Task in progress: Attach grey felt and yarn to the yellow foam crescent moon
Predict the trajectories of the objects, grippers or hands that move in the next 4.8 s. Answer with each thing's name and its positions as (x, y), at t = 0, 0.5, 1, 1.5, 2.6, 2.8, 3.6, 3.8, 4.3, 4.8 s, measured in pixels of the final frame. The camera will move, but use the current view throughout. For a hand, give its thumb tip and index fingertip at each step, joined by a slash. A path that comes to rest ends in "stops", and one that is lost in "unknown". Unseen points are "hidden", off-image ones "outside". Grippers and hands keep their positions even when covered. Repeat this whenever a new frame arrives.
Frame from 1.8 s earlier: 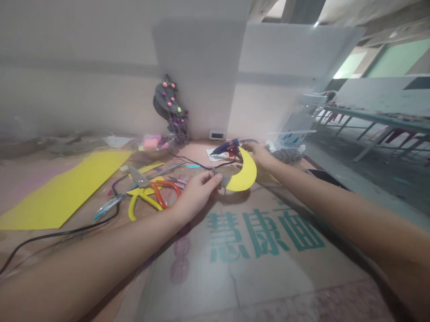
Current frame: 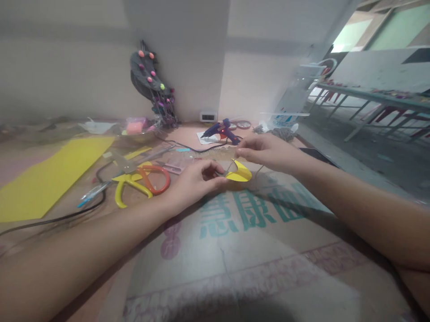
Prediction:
yellow foam crescent moon with grey yarn: (241, 174) (243, 175) (242, 177) (240, 182) (242, 176) (245, 180) (232, 157) (236, 156) (243, 153) (244, 152)
left hand: (229, 180)/(224, 177) (228, 180)/(224, 178) (227, 178)/(225, 171) (215, 170)/(219, 170) (213, 167)/(218, 168) (215, 170)/(218, 169) (206, 158)/(207, 157) (210, 159)/(210, 157) (220, 164)/(214, 173) (216, 161)/(212, 173)
right hand: (236, 151)/(237, 158) (240, 162)/(240, 166) (240, 163)/(242, 167) (245, 155)/(242, 157) (229, 162)/(221, 166) (227, 171)/(226, 171) (247, 142)/(239, 153) (230, 159)/(236, 172) (228, 164)/(235, 174) (228, 162)/(234, 173)

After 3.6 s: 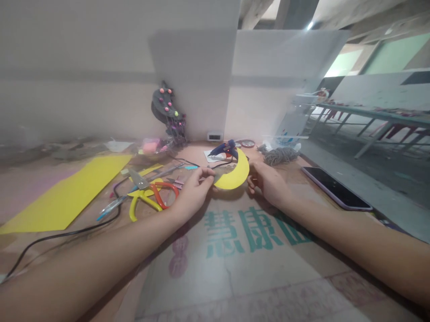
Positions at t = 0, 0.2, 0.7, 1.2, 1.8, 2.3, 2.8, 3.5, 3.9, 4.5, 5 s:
yellow foam crescent moon with grey yarn: (237, 176) (241, 175) (248, 173) (248, 172) (247, 173) (246, 173) (256, 190) (258, 194) (258, 193) (264, 208) (259, 195)
left hand: (213, 177)/(214, 176) (217, 178)/(217, 176) (227, 183)/(221, 191) (222, 180)/(219, 191) (224, 182)/(218, 192) (221, 180)/(217, 191) (229, 187)/(223, 198) (227, 185)/(220, 198) (227, 187)/(220, 198) (230, 190)/(222, 202) (227, 186)/(221, 198)
right hand: (251, 163)/(244, 173) (236, 178)/(242, 191) (234, 184)/(241, 193) (234, 182)/(240, 191) (233, 185)/(240, 194) (233, 187)/(240, 195) (243, 180)/(245, 180) (244, 169)/(243, 171) (240, 175)/(238, 179) (239, 177)/(237, 180) (236, 177)/(235, 184)

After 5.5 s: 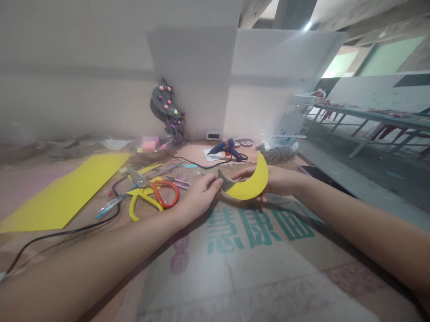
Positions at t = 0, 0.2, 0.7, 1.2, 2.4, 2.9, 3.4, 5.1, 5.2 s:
yellow foam crescent moon with grey yarn: (253, 187) (253, 187) (252, 188) (246, 180) (229, 200) (226, 202) (228, 208) (231, 226) (232, 226)
small metal thread snips: (179, 183) (179, 183) (179, 183) (179, 183) hidden hidden hidden (171, 179) (171, 176)
left hand: (224, 180)/(219, 191) (224, 180)/(219, 192) (224, 181)/(219, 194) (222, 177)/(216, 190) (222, 174)/(219, 182) (220, 174)/(218, 182) (226, 181)/(226, 186) (234, 196)/(236, 192) (234, 196)/(236, 194)
right hand: (246, 187)/(234, 180) (245, 187)/(240, 184) (240, 177)/(243, 180) unknown

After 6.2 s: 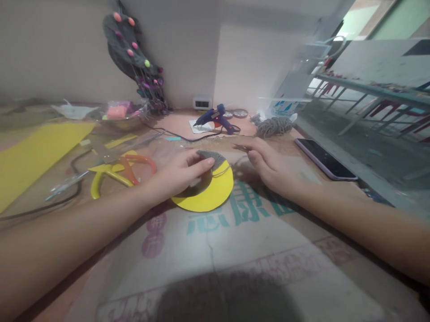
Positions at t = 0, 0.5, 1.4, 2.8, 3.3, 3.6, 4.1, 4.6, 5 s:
yellow foam crescent moon with grey yarn: (216, 192) (216, 197) (217, 198) (219, 203) stops
small metal thread snips: (244, 148) (237, 159) (239, 160) (246, 160) (231, 175) stops
left hand: (216, 161)/(210, 172) (219, 166)/(218, 171) (219, 166)/(215, 175) (218, 163)/(214, 176) (220, 166)/(215, 178) (220, 167)/(213, 179) stops
right hand: (250, 151)/(234, 148) (242, 161)/(235, 157) (242, 161)/(234, 156) (250, 163)/(240, 156) (236, 175)/(233, 170) stops

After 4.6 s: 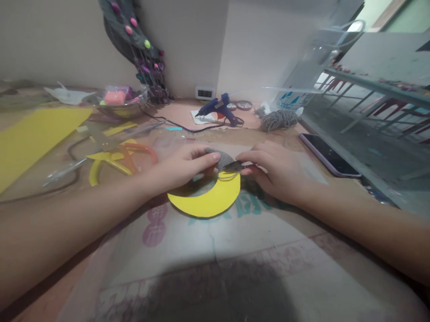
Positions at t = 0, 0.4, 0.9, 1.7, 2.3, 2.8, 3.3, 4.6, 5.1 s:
small metal thread snips: (235, 165) (234, 166) (233, 168) (234, 166) (233, 168) (240, 160) (260, 163) (253, 169) (252, 169)
right hand: (240, 169)/(237, 161) (238, 169)/(236, 163) (238, 171)/(235, 164) (240, 170)/(236, 163) (236, 173)/(236, 166) (246, 166)/(240, 157) (255, 172)/(247, 158) (233, 174)/(239, 179) (232, 175)/(242, 181)

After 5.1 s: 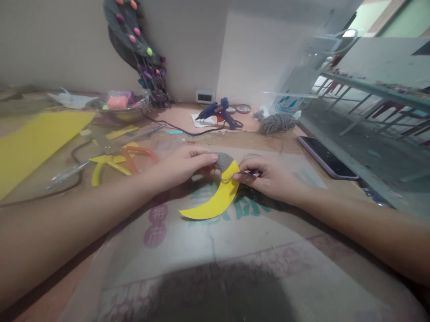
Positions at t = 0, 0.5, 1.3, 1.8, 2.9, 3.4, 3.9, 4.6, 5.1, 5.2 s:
small metal thread snips: (251, 172) (256, 162) (234, 169) (233, 170) (233, 170) (240, 164) (252, 167) (249, 170) (246, 167) (248, 163)
right hand: (232, 177)/(241, 183) (241, 169)/(240, 159) (240, 171)/(235, 166) (239, 171)/(235, 167) (239, 173)/(235, 166) (243, 169)/(237, 161) (233, 173)/(237, 176) (232, 174)/(235, 179) (237, 176)/(237, 171) (243, 170)/(239, 161)

